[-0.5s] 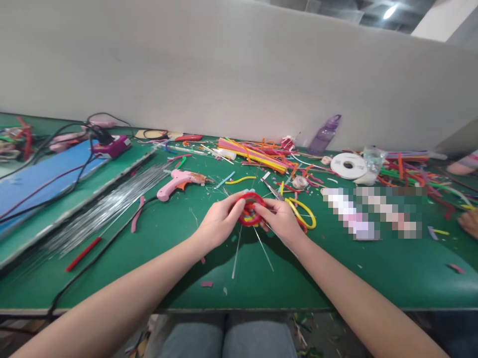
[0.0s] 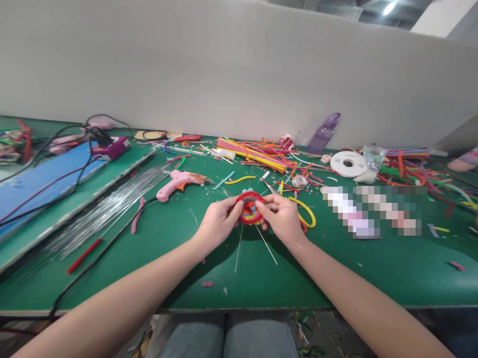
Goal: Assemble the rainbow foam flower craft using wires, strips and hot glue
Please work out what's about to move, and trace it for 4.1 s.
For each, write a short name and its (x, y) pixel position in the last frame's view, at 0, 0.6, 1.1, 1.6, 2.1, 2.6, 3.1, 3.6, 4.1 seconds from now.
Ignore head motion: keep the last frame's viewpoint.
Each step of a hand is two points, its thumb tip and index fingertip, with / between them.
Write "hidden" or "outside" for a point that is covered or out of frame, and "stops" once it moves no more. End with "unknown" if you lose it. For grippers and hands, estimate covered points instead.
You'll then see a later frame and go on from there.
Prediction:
rainbow foam flower craft with wire spokes: (250, 209) (259, 199) (256, 202) (260, 196) (264, 197) (262, 199) (260, 201) (261, 200) (267, 190)
left hand: (246, 202)/(251, 205) (252, 243)/(236, 252) unknown
right hand: (255, 202)/(259, 205) (263, 194)/(267, 196) (261, 198)/(265, 199) (262, 199)/(265, 199) (269, 192)/(272, 194) (266, 194)/(268, 196) (265, 195)/(267, 196) (266, 195)/(267, 193) (274, 188)/(276, 186)

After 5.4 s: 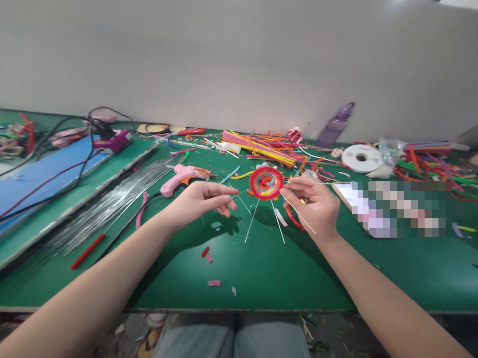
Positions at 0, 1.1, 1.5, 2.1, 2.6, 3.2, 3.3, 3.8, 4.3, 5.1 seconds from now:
rainbow foam flower craft with wire spokes: (266, 183) (259, 210) (256, 214) (251, 220) stops
short white foam strip: (280, 217) (280, 217) (280, 217) (280, 217) (280, 217) (278, 214) (278, 213) (278, 204) (269, 184) (256, 184)
left hand: (234, 199)/(239, 195) (229, 208)/(230, 210) (226, 208)/(227, 211) (223, 215)/(224, 218) (229, 200)/(228, 203) (229, 200)/(227, 204) (228, 200)/(227, 204) (229, 198)/(227, 204) (227, 188)/(227, 192) (240, 185)/(238, 187)
right hand: (282, 191)/(288, 182) (275, 207)/(276, 191) (272, 210)/(269, 200) (268, 209)/(266, 203) (280, 207)/(278, 207) (279, 217)/(288, 217) (280, 220)/(288, 220) (283, 209)/(286, 212) (276, 190)/(273, 189) (264, 186)/(267, 185)

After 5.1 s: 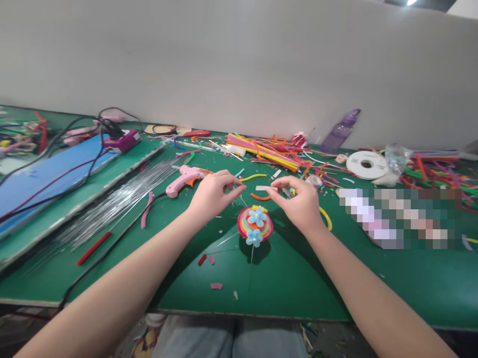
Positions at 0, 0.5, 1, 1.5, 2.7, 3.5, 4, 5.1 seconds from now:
short white foam strip: (262, 188) (258, 196) (261, 193) (257, 198) (257, 196) (257, 197) (259, 197) (283, 177)
left hand: (244, 188)/(242, 190) (256, 198)/(245, 195) (253, 196)/(246, 194) (251, 195)/(245, 194) (248, 196)/(247, 198) (245, 198)/(246, 200) (246, 199)/(247, 201) (236, 187)/(236, 190)
right hand: (269, 189)/(271, 189) (263, 196)/(267, 199) (266, 193)/(271, 198) (262, 199)/(265, 202) (265, 194)/(269, 197) (263, 195)/(269, 199) (263, 193)/(268, 196) (289, 178)/(294, 182)

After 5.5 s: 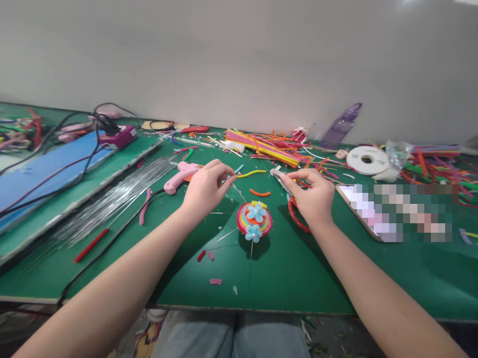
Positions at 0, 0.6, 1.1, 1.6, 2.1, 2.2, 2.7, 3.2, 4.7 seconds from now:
short white foam strip: (277, 173) (263, 184) (256, 193) stops
left hand: (234, 178)/(234, 180) (238, 186)/(246, 185) (252, 196)/(249, 191) (251, 197)/(248, 197) (247, 195)/(251, 193) (246, 195)/(251, 193) (241, 193)/(246, 192) (236, 186)/(242, 183) (250, 198)/(251, 196)
right hand: (284, 177)/(287, 179) (272, 186)/(275, 191) (263, 195)/(267, 197) (262, 198)/(265, 200) (261, 199)/(263, 201) (261, 199)/(264, 201) (260, 198)/(265, 202) (265, 193)/(270, 196) (262, 197)/(265, 199)

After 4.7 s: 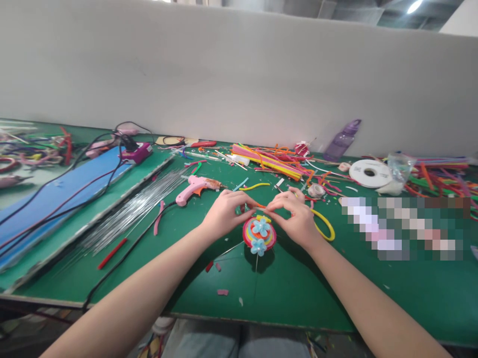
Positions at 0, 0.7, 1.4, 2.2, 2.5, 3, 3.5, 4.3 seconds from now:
left hand: (255, 211)/(256, 210) (251, 208)/(255, 205) (250, 202)/(261, 201) (249, 197)/(253, 193) (241, 193)/(245, 187) (254, 205)/(253, 200) (253, 204)/(252, 207) (254, 205)/(251, 209)
right hand: (266, 211)/(269, 213) (265, 212)/(268, 213) (267, 208)/(272, 212) (268, 205)/(273, 210) (273, 202)/(278, 207) (272, 204)/(277, 207) (269, 207)/(274, 209) (269, 207)/(275, 209)

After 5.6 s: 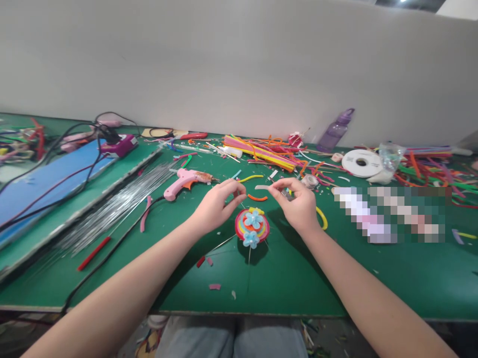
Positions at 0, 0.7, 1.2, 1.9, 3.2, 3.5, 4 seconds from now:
short white foam strip: (262, 187) (265, 185) (267, 182) (254, 175) (230, 177) stops
left hand: (246, 195)/(245, 200) (243, 197)/(243, 194) (241, 190)/(241, 186) (197, 183)/(175, 187) (194, 184)/(178, 192) stops
right hand: (271, 188)/(273, 189) (274, 187)/(275, 185) (275, 185)/(273, 183) (259, 176)/(256, 176) (236, 179)/(234, 180) (234, 178)/(232, 178) (232, 179)/(232, 180)

